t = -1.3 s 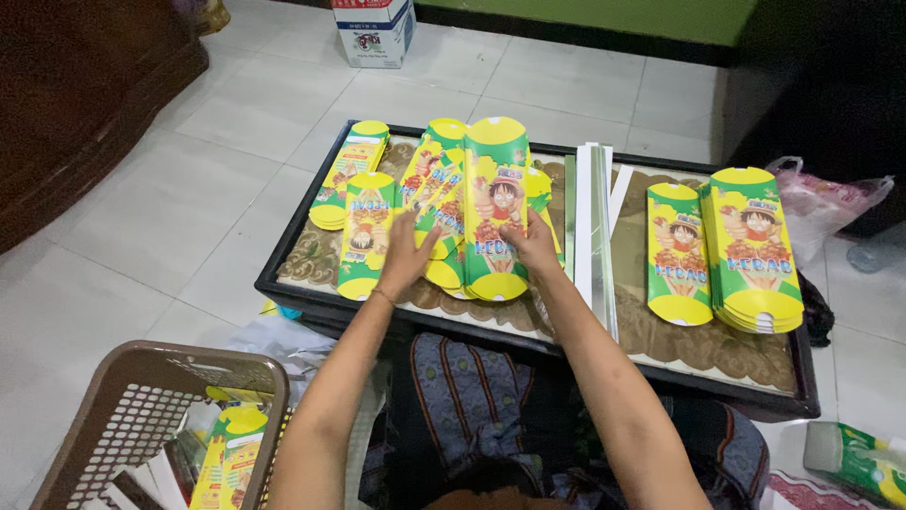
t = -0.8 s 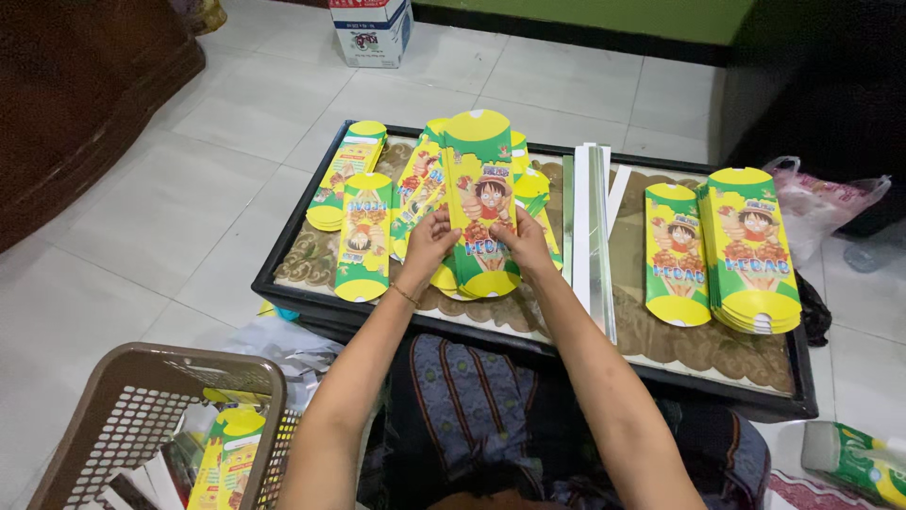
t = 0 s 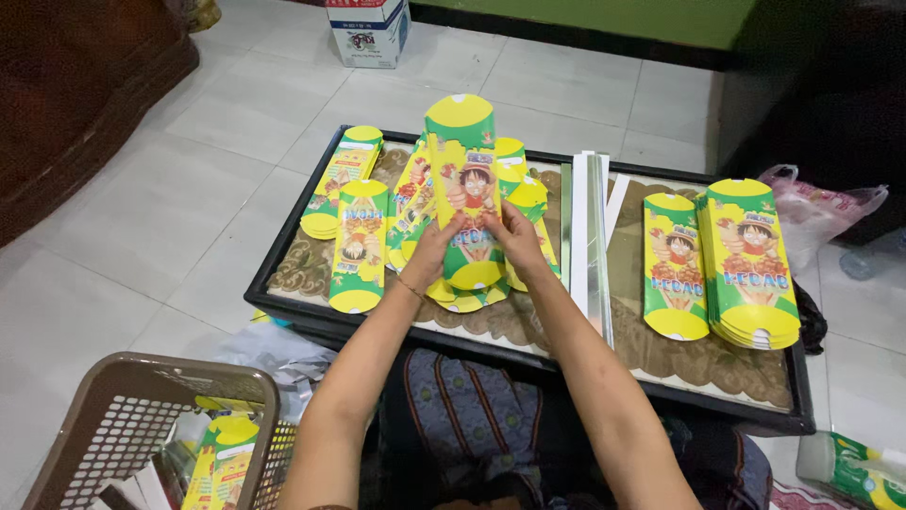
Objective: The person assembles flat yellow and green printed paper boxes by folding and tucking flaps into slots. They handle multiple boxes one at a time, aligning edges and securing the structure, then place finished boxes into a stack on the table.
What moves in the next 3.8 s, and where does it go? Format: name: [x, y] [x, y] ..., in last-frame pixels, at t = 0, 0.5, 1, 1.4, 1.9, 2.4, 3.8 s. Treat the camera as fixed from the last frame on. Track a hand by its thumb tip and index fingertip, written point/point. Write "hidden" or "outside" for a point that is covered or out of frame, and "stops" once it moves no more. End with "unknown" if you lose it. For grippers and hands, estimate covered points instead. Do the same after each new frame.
small bunch of flat yellow-green printed boxes: [466, 191] [408, 187] [418, 207] [423, 208] [408, 192] [465, 188] [629, 231]
flat yellow-green printed kebab box: hidden [472, 208] [468, 207] [475, 206] [530, 172] [491, 187] [633, 228]
left hand: [460, 218]/[467, 208] [406, 209]/[412, 203] [412, 220]/[419, 218] [414, 220]/[421, 217] [405, 210]/[412, 204] [459, 202]/[473, 201] [623, 241]/[617, 219]
right hand: [487, 218]/[487, 198] [482, 239]/[481, 213] [474, 235]/[489, 202] [468, 225]/[505, 203] [545, 185]/[547, 174] [511, 193]/[517, 176] [645, 234]/[670, 211]

